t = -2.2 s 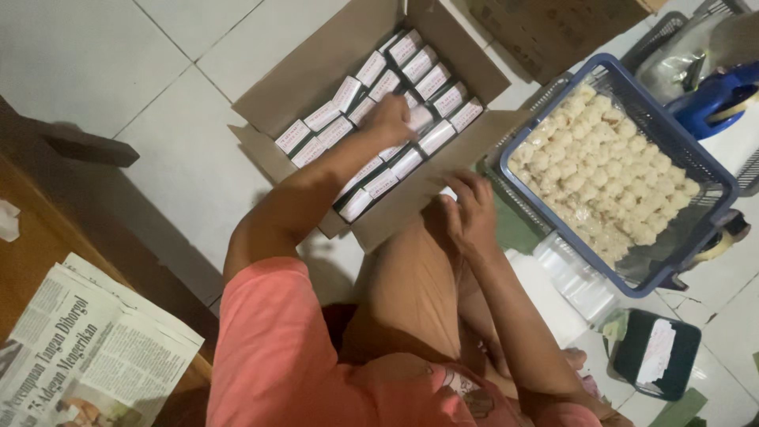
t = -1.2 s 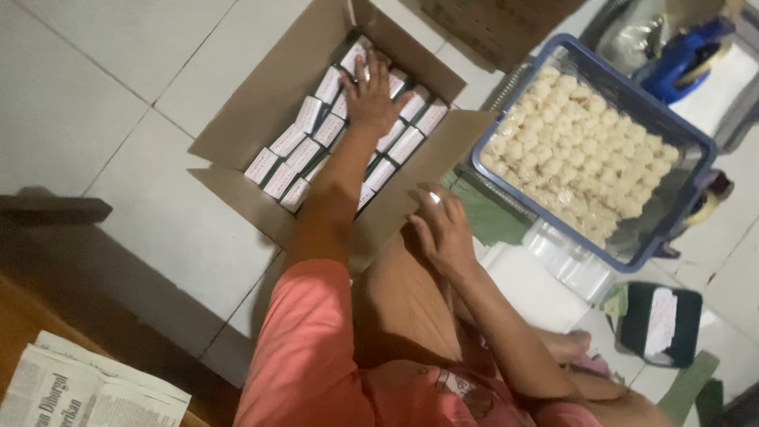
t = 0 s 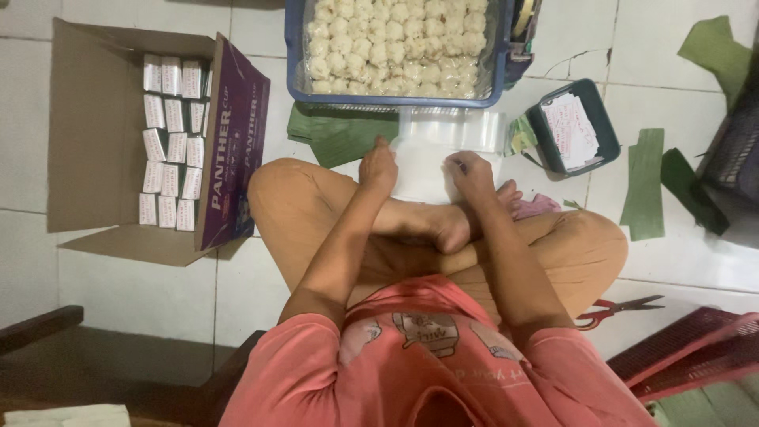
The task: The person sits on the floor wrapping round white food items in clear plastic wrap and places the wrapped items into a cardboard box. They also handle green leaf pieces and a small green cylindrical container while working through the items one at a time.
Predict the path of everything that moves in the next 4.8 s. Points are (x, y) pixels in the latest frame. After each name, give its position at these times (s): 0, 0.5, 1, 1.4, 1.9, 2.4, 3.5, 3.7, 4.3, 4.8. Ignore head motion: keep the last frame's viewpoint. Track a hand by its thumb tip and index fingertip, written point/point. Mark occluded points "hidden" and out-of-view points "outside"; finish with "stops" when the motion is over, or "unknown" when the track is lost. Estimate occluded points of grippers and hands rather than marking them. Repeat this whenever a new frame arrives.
translucent plastic wrap sheet: (421, 172) (388, 84) (461, 21) (461, 19) (447, 72) (425, 113) (411, 124) (406, 147) (409, 149) (429, 154)
round white food ball: hidden hidden hidden hidden (440, 78) (411, 118) (403, 136) (409, 150) (411, 149) (430, 154)
left hand: (394, 149)/(385, 143) (367, 51)/(370, 49) (472, 52)/(480, 43) (470, 52)/(479, 43) (457, 82)/(451, 68) (393, 111)/(403, 96) (414, 139)/(416, 123) (403, 135)/(409, 134) (324, 129)/(326, 127) (332, 143)/(326, 134)
right hand: (445, 160)/(447, 155) (431, 165)/(428, 158) (436, 165)/(436, 157) (435, 169)/(434, 160) (462, 133)/(470, 114) (414, 142)/(424, 109) (412, 155)/(425, 127) (410, 160)/(420, 133) (421, 159)/(422, 143) (439, 161)/(442, 146)

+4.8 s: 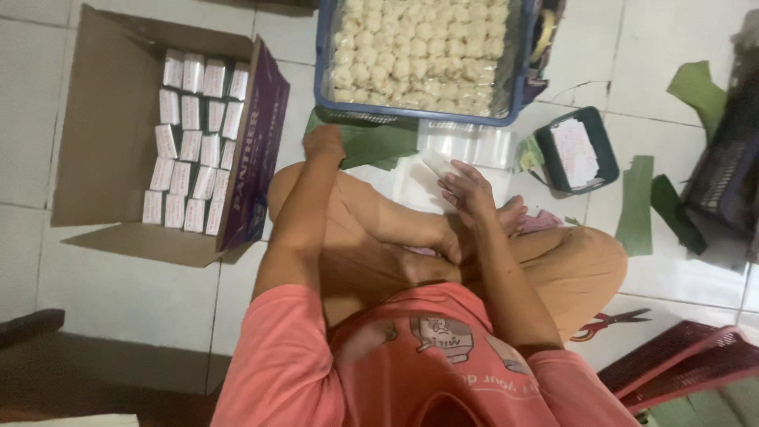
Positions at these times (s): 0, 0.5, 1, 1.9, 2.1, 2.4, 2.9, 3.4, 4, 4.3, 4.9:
translucent plastic wrap sheet: (441, 167) (498, 162) (444, 149) hidden hidden hidden hidden hidden hidden hidden hidden
round white food ball: (441, 167) (498, 162) (442, 149) hidden hidden hidden hidden hidden hidden hidden hidden
green banana leaf wrapper: (370, 142) (384, 143) (430, 165) (465, 126) (465, 124) (437, 157) (464, 158) (469, 149) (448, 134) (453, 124) (429, 178)
small clear plastic bag: hidden hidden hidden hidden hidden hidden (432, 149) (433, 146) (437, 132) (450, 118) (427, 171)
left hand: (342, 151)/(337, 142) (360, 120)/(355, 123) (410, 108)/(462, 110) (457, 137)/(444, 101) (439, 139)/(445, 106) (429, 153)/(421, 134) (430, 134)/(413, 138) (420, 128)/(421, 124) (425, 116)/(426, 113) (451, 116)/(444, 96) (435, 157)/(428, 148)
right hand: (450, 175)/(452, 161) (498, 165)/(503, 155) (460, 158)/(468, 134) (466, 141)/(484, 115) (447, 153)/(463, 126) (441, 161)/(448, 149) (463, 154)/(472, 142) (462, 141)/(474, 131) (457, 133)/(465, 125) (468, 122)/(469, 115) (440, 171)/(435, 161)

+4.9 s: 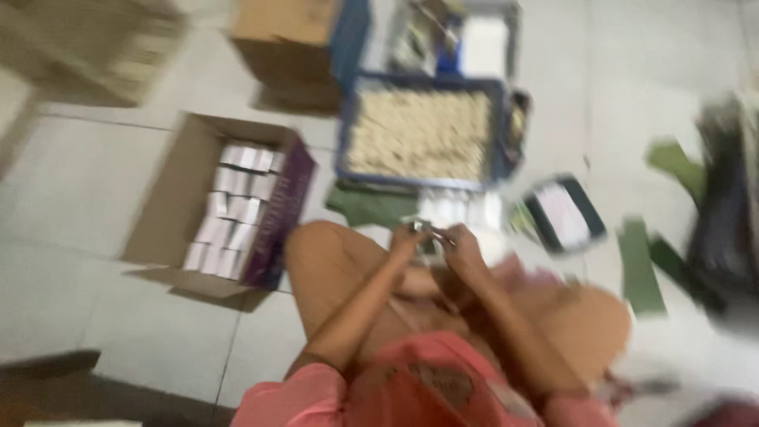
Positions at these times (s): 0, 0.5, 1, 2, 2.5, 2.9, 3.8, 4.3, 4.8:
green banana leaf wrapper: (427, 240) (430, 248) (442, 233) (412, 208) (417, 214) (420, 209) (448, 212) (453, 192) (444, 204)
small clear plastic bag: (429, 237) (427, 250) (438, 235) (415, 208) (419, 215) (421, 211) (446, 217) (452, 198) (445, 208)
white paper label with red print: hidden hidden (562, 213) (439, 240) (424, 220) (428, 208) (448, 203) (456, 191) (435, 200)
left hand: (434, 224)/(430, 218) (431, 241)/(432, 232) (443, 228)/(440, 213) (426, 212)/(413, 185) (427, 215)/(416, 190) (426, 212)/(420, 191) (432, 207)/(431, 206) (449, 212)/(446, 206) (445, 216)/(441, 210)
right hand: (441, 238)/(436, 230) (558, 226)/(570, 223) (569, 222)/(569, 219) (450, 231)/(448, 220) (437, 214)/(440, 206) (423, 236)/(434, 200) (515, 159)/(512, 162) (518, 177)/(522, 179) (455, 213)/(467, 216)

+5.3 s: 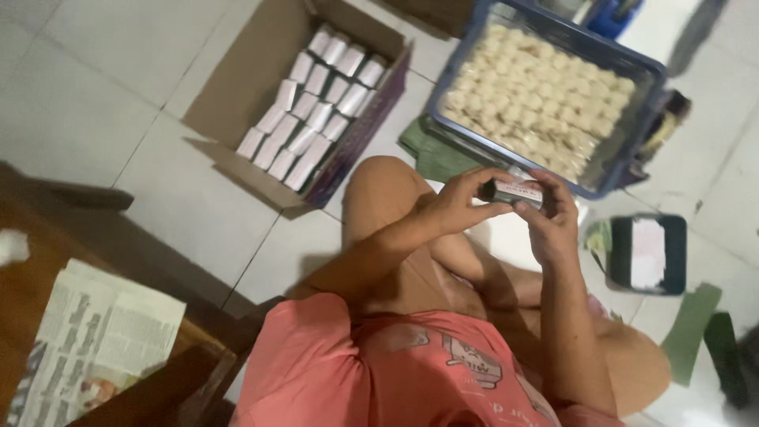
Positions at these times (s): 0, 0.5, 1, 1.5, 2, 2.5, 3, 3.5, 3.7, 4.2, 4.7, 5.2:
green banana leaf wrapper: (512, 191) (329, 78) (343, 89) stops
small clear plastic bag: (512, 191) (332, 79) (346, 90) hidden hidden hidden hidden hidden hidden hidden hidden hidden
white paper label with red print: (517, 190) (329, 76) (342, 88) (340, 90) (340, 90) (340, 90) hidden hidden hidden hidden hidden hidden
translucent plastic wrap sheet: hidden hidden hidden (514, 232) (514, 232) (503, 225) (498, 219) (528, 79) (575, 41) (581, 137) (583, 150) (588, 205)
round white food ball: hidden hidden hidden hidden hidden hidden hidden hidden hidden hidden (561, 153) (565, 198)
left hand: (505, 208)/(508, 179) (347, 93)/(329, 81) (368, 98)/(339, 80) (492, 211)/(473, 200) (485, 202)/(477, 196) (494, 200)/(482, 194) (493, 207)/(485, 202) (531, 47)/(528, 40) (586, 39)/(607, 17) (578, 146)/(584, 136) (587, 152)/(581, 147) (548, 176)/(544, 173)
right hand: (517, 206)/(533, 172) (481, 186)/(491, 161) (478, 204)/(492, 185) (560, 241)/(569, 241) (533, 232)/(538, 227) (515, 231)/(521, 225) (505, 222)/(508, 217) (505, 217)/(505, 215) (506, 221)/(509, 216) (504, 228)/(509, 221) (518, 223)/(521, 217) (554, 206)/(585, 188)

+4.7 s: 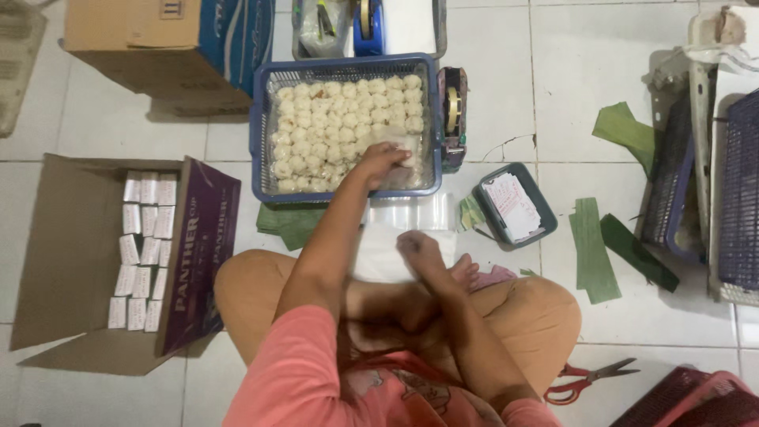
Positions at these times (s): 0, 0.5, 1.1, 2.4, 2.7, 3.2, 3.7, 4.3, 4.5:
translucent plastic wrap sheet: (401, 154) (394, 218) (339, 231) (390, 225) (396, 220) (371, 234) hidden hidden hidden
round white food ball: (397, 160) (392, 212) (349, 235) (395, 223) (400, 219) (377, 231) hidden hidden hidden
green banana leaf wrapper: hidden hidden hidden (302, 227) (302, 227) (330, 243) (367, 252) (369, 230) (371, 240)
left hand: (414, 149)/(411, 145) (371, 200)/(369, 198) (326, 214)/(344, 199) (354, 229)/(347, 222) (303, 236)/(292, 212) (304, 228)/(329, 217) (353, 226)/(367, 212) (370, 237)/(361, 208) (364, 237)/(358, 208)
right hand: (398, 238)/(399, 231) (384, 226)/(395, 199) (355, 249)/(350, 235) (403, 228)/(401, 217) (407, 233)/(411, 215) (391, 234)/(392, 217) (380, 240)/(379, 231) (372, 243)/(380, 222) (371, 245)/(382, 228)

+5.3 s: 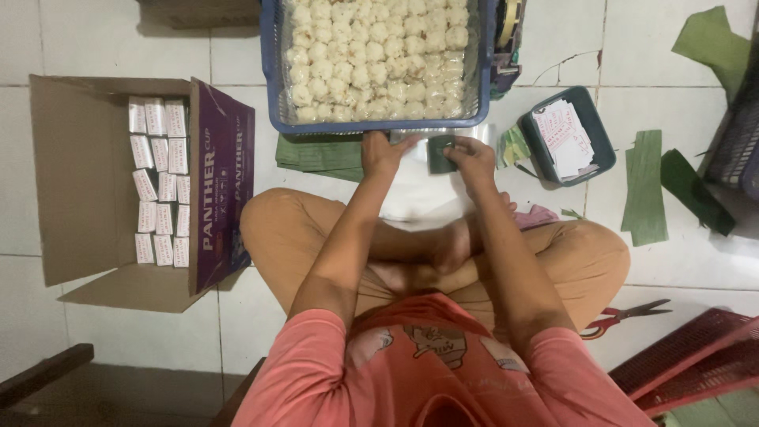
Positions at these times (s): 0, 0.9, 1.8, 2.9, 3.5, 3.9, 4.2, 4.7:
green banana leaf wrapper: (441, 154) (440, 149) (423, 170) (421, 190) (390, 164) (382, 176) (384, 176) (395, 175)
small clear plastic bag: (413, 142) (367, 149) (425, 165) (418, 190) (391, 161) (390, 169) (390, 168) (399, 169)
white paper label with red print: hidden hidden hidden (562, 121) (508, 131) (435, 155) (415, 154) (407, 168)
left hand: (417, 134)/(390, 129) (344, 144)/(341, 149) (427, 169)/(420, 146) (423, 182)/(423, 161) (387, 156)/(380, 131) (394, 169)/(382, 133) (397, 168)/(383, 130) (405, 172)/(394, 129)
right hand: (442, 145)/(449, 130) (435, 136)/(449, 125) (441, 166)/(443, 158) (575, 130)/(573, 120) (521, 127)/(528, 117) (444, 146)/(450, 130) (425, 146)/(430, 136) (418, 158)/(420, 148)

